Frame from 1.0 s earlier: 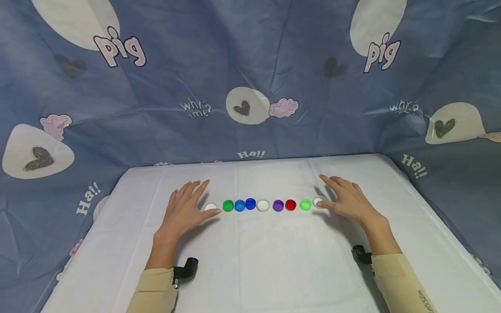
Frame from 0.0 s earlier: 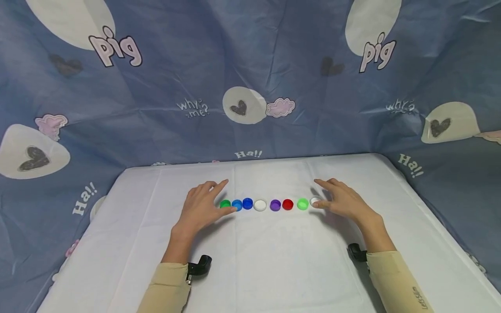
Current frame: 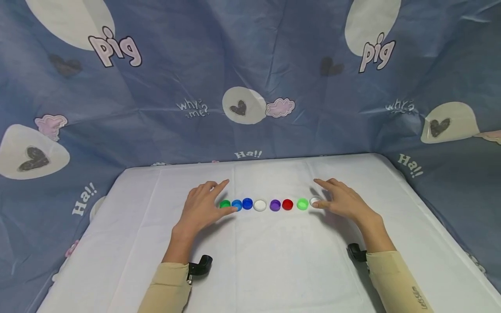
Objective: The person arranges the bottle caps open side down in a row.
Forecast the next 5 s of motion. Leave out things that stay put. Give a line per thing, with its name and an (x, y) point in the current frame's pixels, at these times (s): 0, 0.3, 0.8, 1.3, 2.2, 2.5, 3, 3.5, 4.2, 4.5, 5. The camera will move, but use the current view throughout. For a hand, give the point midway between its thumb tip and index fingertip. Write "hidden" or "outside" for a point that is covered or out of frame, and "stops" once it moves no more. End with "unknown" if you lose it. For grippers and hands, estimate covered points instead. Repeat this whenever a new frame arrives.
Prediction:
left hand: (227, 194) (234, 195) (243, 195) (255, 197) (277, 198) (283, 199) (290, 199) (298, 201) (308, 200) stops
right hand: (309, 192) (308, 193) (310, 195) (311, 197) (310, 199) (310, 199) (311, 199) (311, 199) stops

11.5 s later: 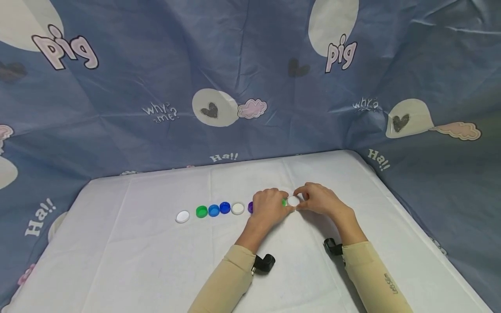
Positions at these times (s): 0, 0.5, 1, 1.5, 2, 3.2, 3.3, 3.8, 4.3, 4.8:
light green bottle cap: (284, 203) (284, 203) (284, 203) (279, 203) (279, 197) (277, 191) stops
left hand: (286, 202) (278, 201) (273, 204) (273, 206) (273, 198) (272, 192) stops
right hand: (290, 202) (285, 200) (277, 202) (276, 205) (274, 198) (276, 192) stops

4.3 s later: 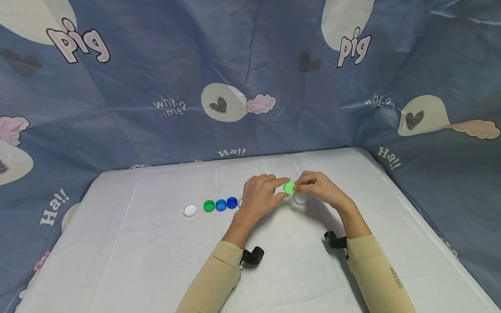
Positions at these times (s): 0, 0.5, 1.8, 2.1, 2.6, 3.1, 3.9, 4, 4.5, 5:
light green bottle cap: (290, 188) (288, 189) (284, 190) (285, 193) (286, 197) stops
left hand: (284, 187) (283, 189) (279, 191) (278, 193) (279, 198) (279, 201) (276, 199) (275, 200) (266, 200) (266, 203)
right hand: (287, 189) (286, 189) (283, 192) (282, 193) (282, 199) (283, 201) (280, 200) (279, 200) (271, 202) (271, 204)

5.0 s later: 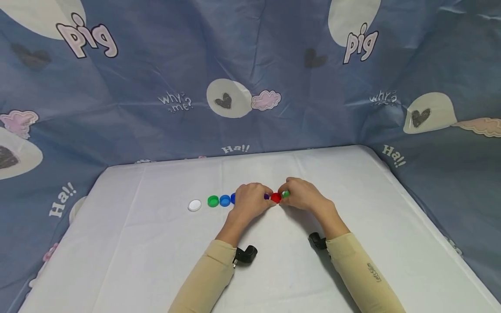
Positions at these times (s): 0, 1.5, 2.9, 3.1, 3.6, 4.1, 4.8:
red bottle cap: (276, 197) (276, 189) stops
left hand: (270, 199) (270, 189) (268, 190) (270, 189) (271, 189) (268, 187) (269, 191)
right hand: (274, 201) (274, 191) (275, 189) (276, 189) (276, 190) stops

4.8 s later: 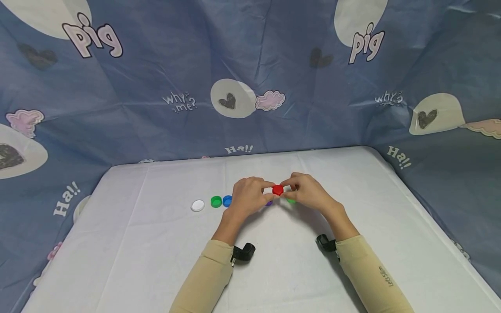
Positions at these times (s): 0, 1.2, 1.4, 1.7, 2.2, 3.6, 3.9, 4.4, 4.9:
red bottle cap: (278, 190) (280, 198) stops
purple bottle cap: (269, 203) (269, 203) (269, 203) (269, 203) (269, 203) (266, 198) (267, 196) stops
left hand: (272, 192) (274, 199) (274, 200) (273, 200) (271, 199) (261, 200) (261, 197) (262, 193) (261, 192)
right hand: (276, 192) (277, 200) (277, 201) (277, 201) (274, 199) (263, 202) (264, 198) (265, 194) (264, 193)

